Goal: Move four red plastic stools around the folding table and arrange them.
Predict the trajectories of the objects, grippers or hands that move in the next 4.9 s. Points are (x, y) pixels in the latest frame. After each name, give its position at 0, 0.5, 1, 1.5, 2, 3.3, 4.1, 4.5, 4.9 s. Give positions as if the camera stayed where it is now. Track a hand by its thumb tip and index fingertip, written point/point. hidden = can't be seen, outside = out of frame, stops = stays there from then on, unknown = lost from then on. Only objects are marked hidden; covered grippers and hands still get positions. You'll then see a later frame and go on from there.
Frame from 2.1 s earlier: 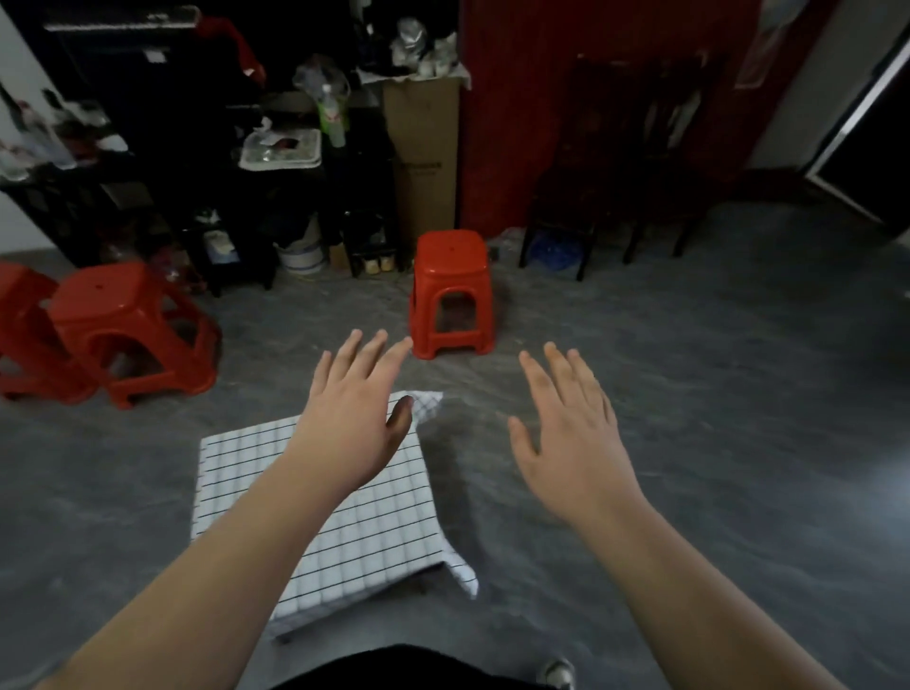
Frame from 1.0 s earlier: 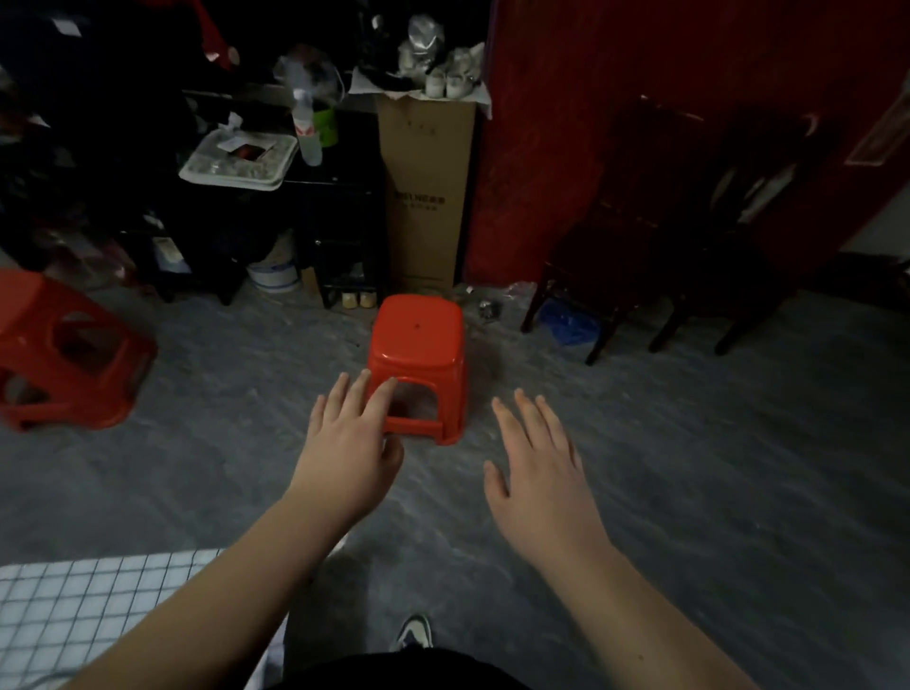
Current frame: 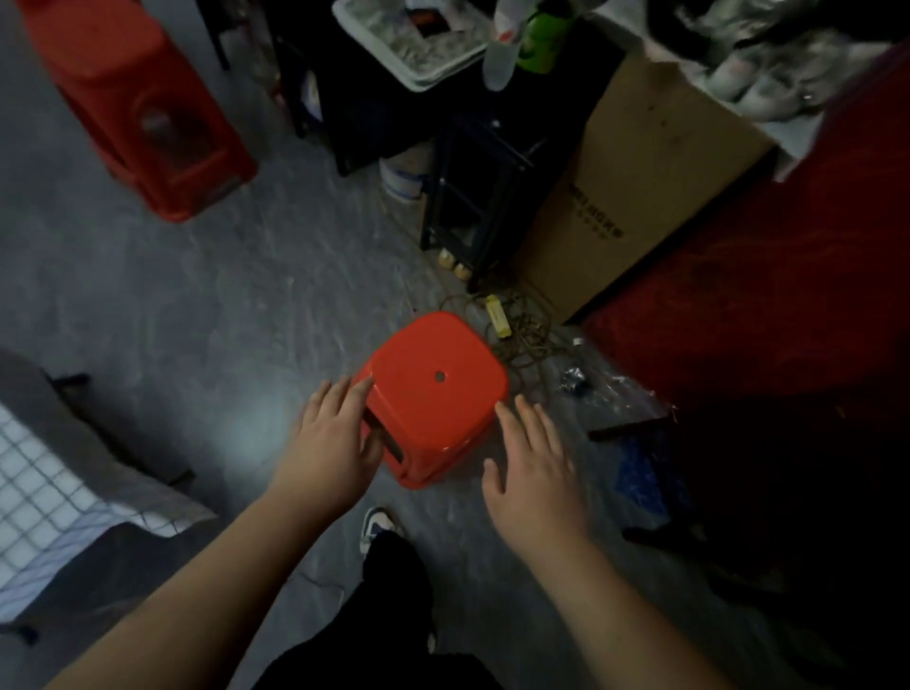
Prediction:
red plastic stool: (434, 391) (432, 388) (432, 389) (359, 454) (234, 607) outside stops
left hand: (376, 431)/(364, 377) (414, 408)/(389, 377) (403, 407)/(386, 406) (310, 513)/(299, 500) outside outside (133, 327)/(96, 296) (98, 132)/(62, 102) outside
right hand: (489, 456)/(504, 394) (476, 372)/(474, 341) (469, 372)/(476, 339) (405, 433)/(398, 389) (258, 630)/(245, 567) outside (313, 284)/(300, 230) (279, 119)/(267, 68) outside

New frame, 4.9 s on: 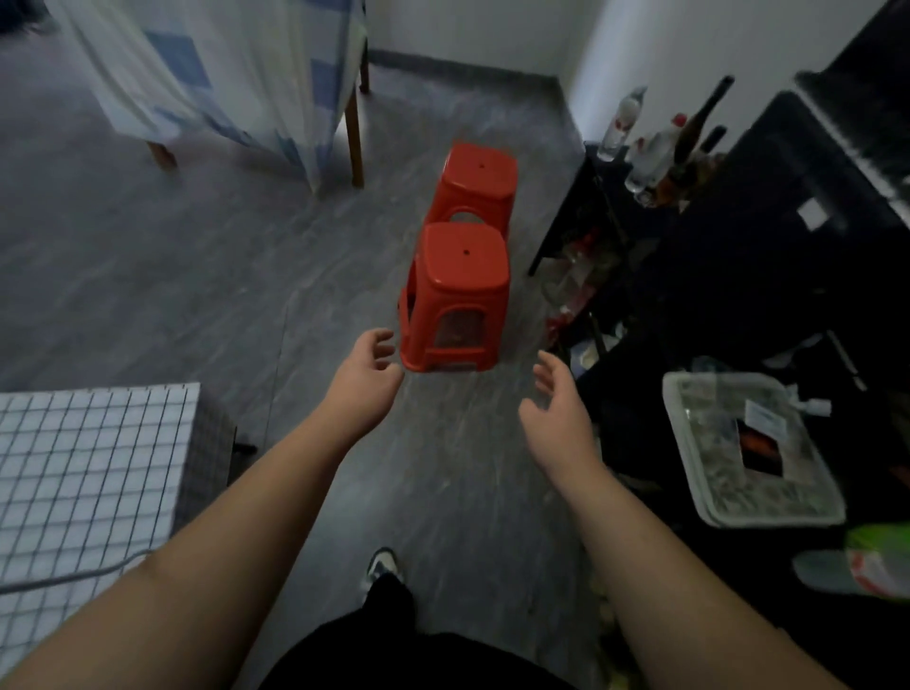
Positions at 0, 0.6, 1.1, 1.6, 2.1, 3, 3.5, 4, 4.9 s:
red plastic stool: (458, 289) (458, 289) (463, 298) (442, 310) (328, 407) (283, 490) (284, 496) (266, 488) (266, 488)
left hand: (395, 363)/(389, 329) (448, 232)/(446, 214) (450, 252)/(435, 236) (415, 276)/(393, 260) (304, 401)/(256, 408) (263, 512)/(213, 543) (271, 509)/(222, 531) (299, 242)/(254, 222) (464, 37)/(459, 13)
right hand: (526, 400)/(539, 351) (516, 238)/(516, 215) (488, 256)/(496, 241) (453, 269)/(459, 244) (332, 370)/(311, 337) (280, 459)/(240, 438) (283, 454)/(250, 435) (335, 219)/(307, 188) (510, 58)/(515, 30)

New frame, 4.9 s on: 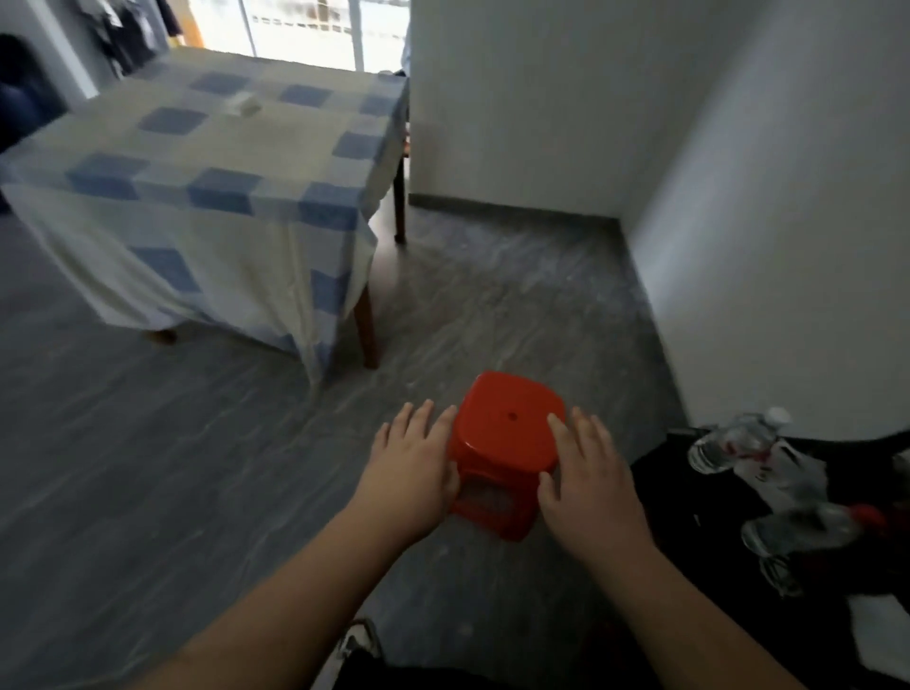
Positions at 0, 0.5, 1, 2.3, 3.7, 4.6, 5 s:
red plastic stool: (505, 444) (505, 444) (507, 443) (227, 397) outside outside outside
left hand: (454, 456)/(451, 397) (507, 379)/(512, 352) (502, 417)/(493, 389) (189, 398)/(125, 382) outside outside outside
right hand: (543, 478)/(555, 415) (563, 403)/(573, 375) (533, 428)/(557, 406) (233, 373)/(233, 314) outside outside outside

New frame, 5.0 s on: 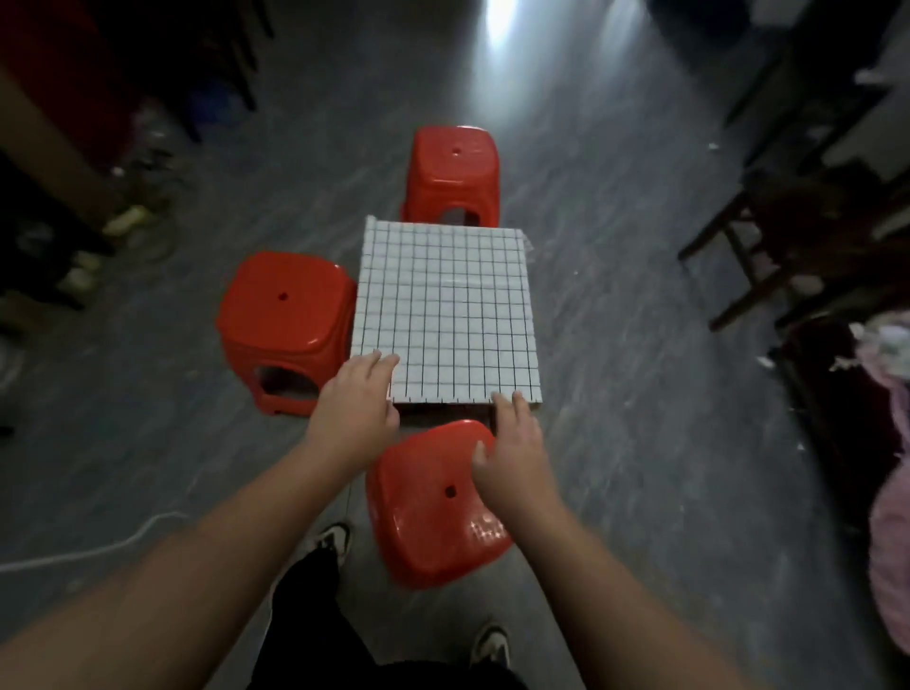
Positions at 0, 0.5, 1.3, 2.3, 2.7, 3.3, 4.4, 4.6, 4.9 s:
red plastic stool: (444, 501) (444, 501) (451, 504) (443, 567) (443, 567) (443, 571) (440, 523) stops
left hand: (385, 406)/(390, 355) (411, 497)/(392, 458) (442, 520)/(412, 476) (426, 585)/(414, 534) (426, 592)/(413, 540) (425, 595)/(413, 545) outside/(236, 683) outside outside
right hand: (483, 442)/(499, 392) (499, 484)/(504, 439) (468, 517)/(480, 469) (459, 591)/(477, 543) (459, 592)/(477, 545) (459, 596)/(477, 549) outside/(462, 627) outside/(343, 639) outside/(14, 602)

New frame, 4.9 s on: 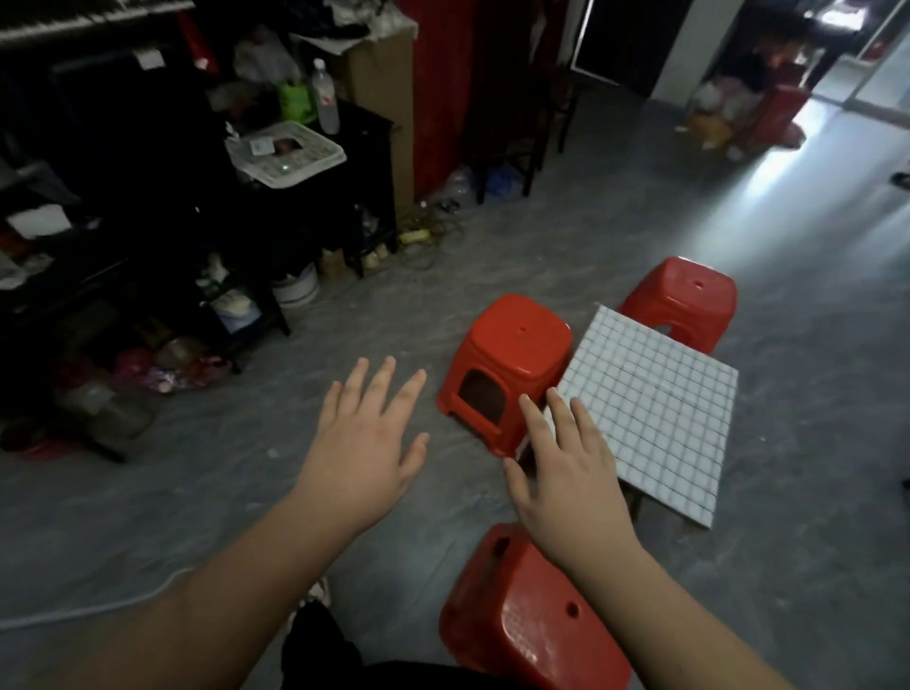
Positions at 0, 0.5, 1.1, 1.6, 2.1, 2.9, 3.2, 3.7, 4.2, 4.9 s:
red plastic stool: (506, 364) (506, 364) (506, 364) (506, 364) (506, 364) (507, 369) (505, 368) (481, 349) (470, 342) (476, 343)
left hand: (425, 435)/(416, 375) (289, 239)/(289, 196) (450, 163)/(463, 138) (535, 157)/(558, 149) (554, 170)/(581, 182) (519, 315)/(547, 321) (515, 316)/(545, 320) (490, 298)/(517, 304) stops
right hand: (509, 463)/(531, 401) (362, 277)/(392, 239) (480, 204)/(509, 192) (538, 194)/(571, 194) (524, 183)/(549, 199) (507, 327)/(520, 348) (504, 326)/(519, 347) (481, 309)/(498, 328) (470, 305)/(485, 324) (476, 306)/(490, 324)

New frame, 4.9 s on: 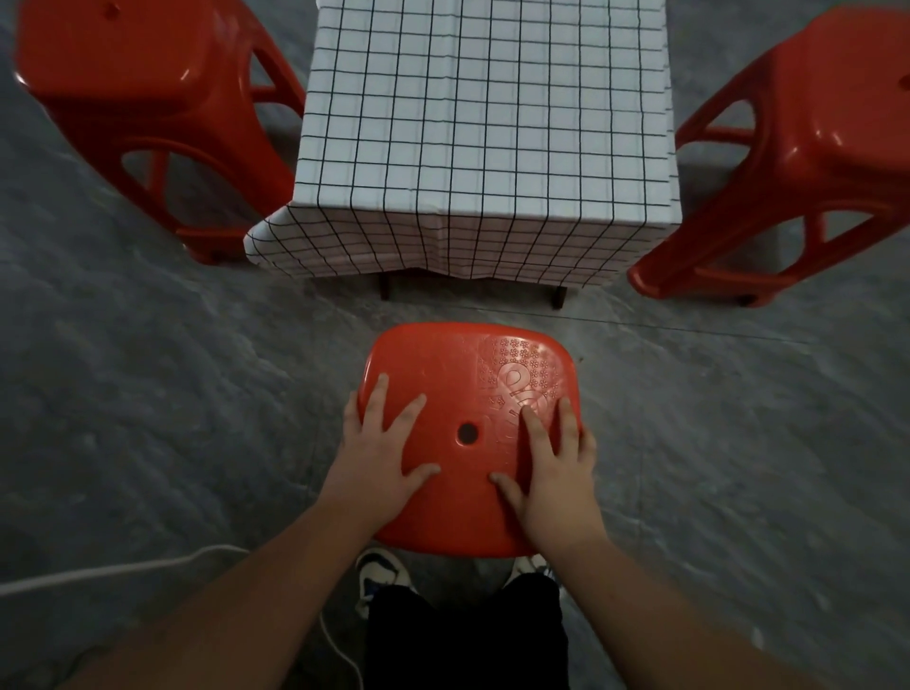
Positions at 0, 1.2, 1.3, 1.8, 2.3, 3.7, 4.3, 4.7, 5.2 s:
red plastic stool: (154, 100) (154, 100) (154, 100) (154, 100) (154, 100) (154, 100) (154, 100) (154, 100) (168, 87)
red plastic stool: (468, 437) (464, 405) stops
left hand: (439, 465)/(420, 389) (412, 451)/(386, 377) (393, 450)/(359, 366) unknown
right hand: (494, 471)/(530, 406) (511, 471)/(540, 400) (527, 479)/(558, 400) unknown

